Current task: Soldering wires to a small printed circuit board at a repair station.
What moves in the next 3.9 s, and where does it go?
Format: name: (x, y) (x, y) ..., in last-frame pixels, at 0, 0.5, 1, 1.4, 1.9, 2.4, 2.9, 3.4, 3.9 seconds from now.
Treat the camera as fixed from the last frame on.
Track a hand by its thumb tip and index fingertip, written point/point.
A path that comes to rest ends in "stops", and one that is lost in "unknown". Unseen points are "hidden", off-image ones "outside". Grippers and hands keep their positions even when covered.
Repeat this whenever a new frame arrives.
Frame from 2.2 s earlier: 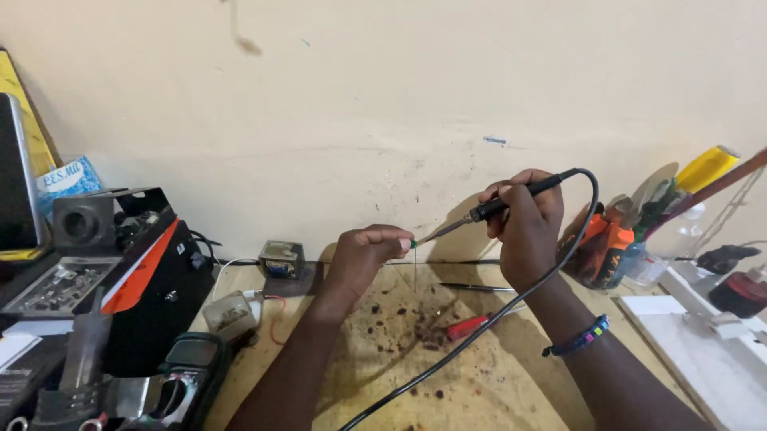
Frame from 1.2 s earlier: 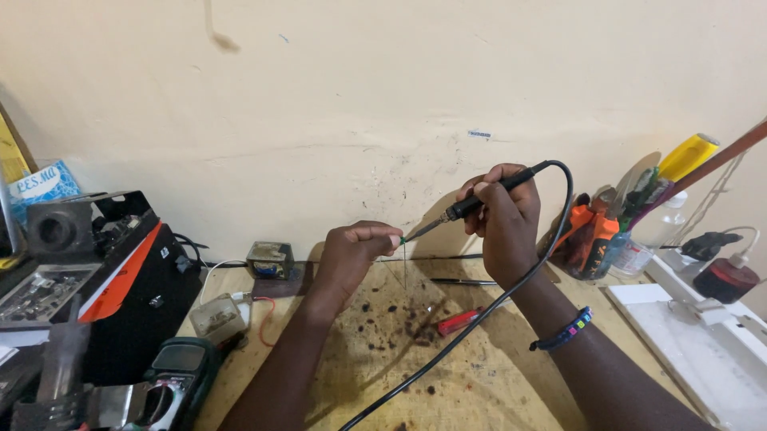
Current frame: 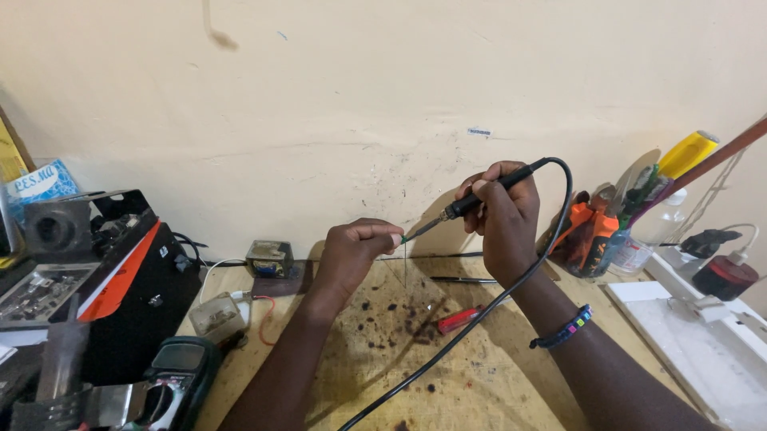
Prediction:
black soldering iron: (469, 204) (468, 204) (467, 205) (466, 205) (466, 205) (465, 180) outside outside outside
left hand: (399, 241)/(404, 229) (399, 240)/(404, 229) (401, 241)/(406, 232) (399, 238)/(406, 229) (400, 240)/(405, 231) (393, 239)/(398, 228) (375, 232)/(382, 227) (356, 234)/(363, 228) (374, 237)/(378, 230)
right hand: (478, 183)/(484, 174) (479, 183)/(483, 173) (475, 182)/(481, 173) (474, 182)/(480, 174) (474, 183)/(479, 174) (481, 157)/(483, 155) outside outside (188, 284)/(208, 291)

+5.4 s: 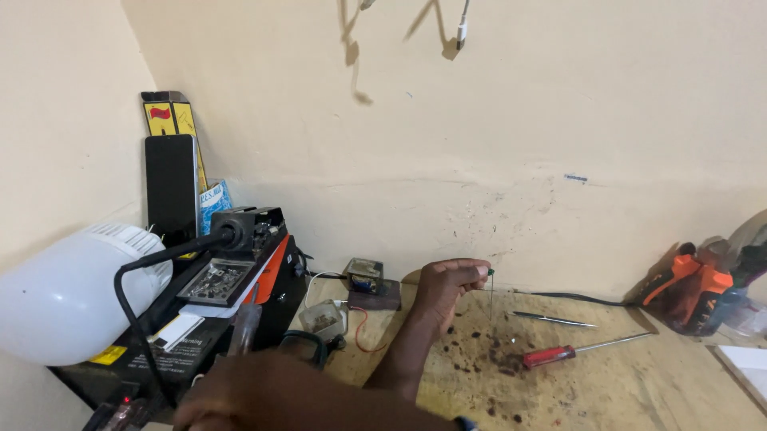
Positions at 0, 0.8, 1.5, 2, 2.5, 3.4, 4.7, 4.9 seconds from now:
black metal tweezers: (552, 318) (552, 318) (552, 318) (541, 248) (316, 213) (426, 203) (614, 323) (614, 323)
thin metal wire: (491, 299) (495, 297) (495, 297) (495, 299) (496, 302) hidden (501, 262) (509, 256)
left hand: (485, 272)/(487, 266) (488, 268)/(491, 263) (489, 270)/(491, 267) (484, 270)/(486, 266) (486, 272)/(489, 269) (474, 273)/(478, 268) (493, 271)/(492, 256) (501, 274)/(498, 255)

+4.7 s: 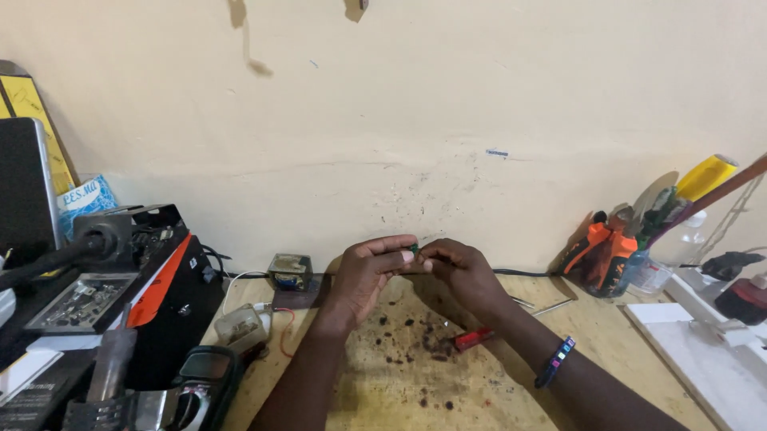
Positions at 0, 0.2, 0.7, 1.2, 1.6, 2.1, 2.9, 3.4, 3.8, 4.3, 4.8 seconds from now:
thin metal wire: (422, 245) (429, 238) (432, 238) (437, 239) (432, 242) (433, 247) (425, 262) (429, 239) hidden hidden hidden
right hand: (422, 262)/(412, 257) (425, 260)/(416, 256) (427, 259)/(420, 261) (441, 255)/(431, 250) (434, 244)/(425, 249) (433, 254)/(424, 256) (426, 257)/(421, 245) (423, 258)/(416, 252) (421, 257)/(420, 246) (432, 254)/(430, 246) (434, 252)/(430, 243)

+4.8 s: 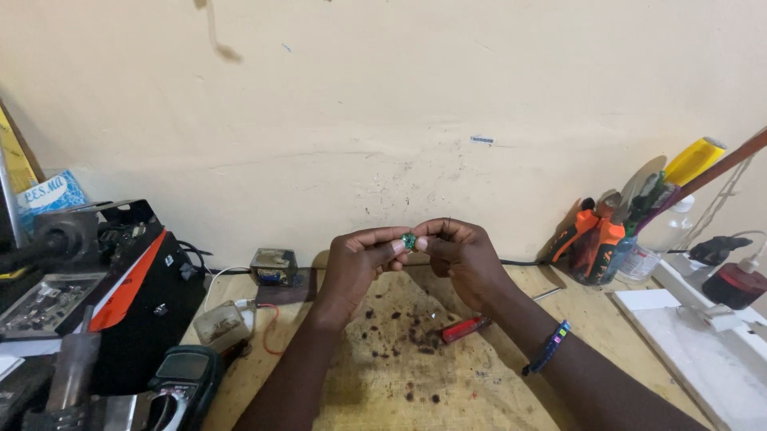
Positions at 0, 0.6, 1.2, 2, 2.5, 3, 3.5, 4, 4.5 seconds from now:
thin metal wire: hidden (429, 226) (413, 230) (415, 234) (413, 232) stops
right hand: (418, 243)/(414, 234) (417, 235)/(413, 233) (418, 248)/(407, 235) (414, 249)/(403, 246) (419, 249)/(404, 245) (415, 250)/(402, 244) (416, 247)/(401, 244) (421, 243)/(407, 239) (421, 241)/(409, 238)

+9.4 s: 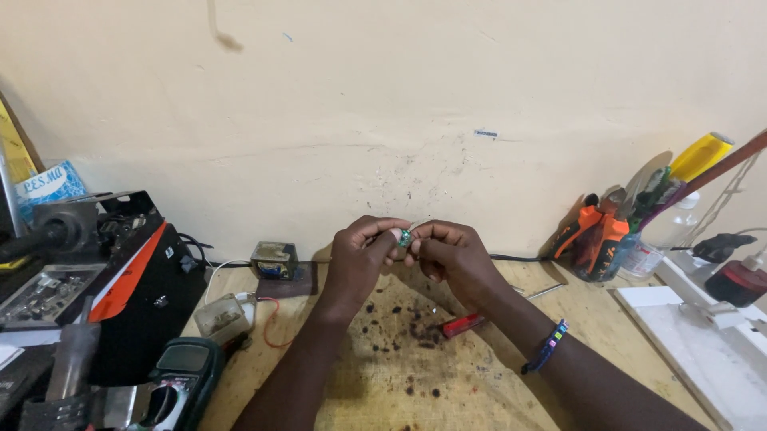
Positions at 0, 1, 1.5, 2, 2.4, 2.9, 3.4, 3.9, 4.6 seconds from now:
black soldering iron: (30, 242) (30, 242) (30, 242) (30, 242) (30, 242) (1, 279) (270, 120) (348, 246) (348, 253)
small green circuit board: (404, 237) (404, 237) (402, 237) (398, 265) (403, 275) (408, 286) (412, 295) hidden hidden
left hand: (394, 233)/(408, 222) (395, 233)/(409, 224) (394, 233)/(407, 224) (395, 256)/(405, 255) (403, 260)/(405, 259) (374, 293)/(369, 290) (337, 256)/(337, 258) (276, 273)/(274, 274) (284, 272)/(277, 275)
right hand: (413, 246)/(405, 244) (411, 243)/(404, 248) (415, 247)/(407, 249) (427, 277)/(426, 273) (358, 232)/(355, 230) (10, 286)/outside (259, 96)/(269, 108) (307, 255)/(331, 241) (324, 257)/(331, 249)

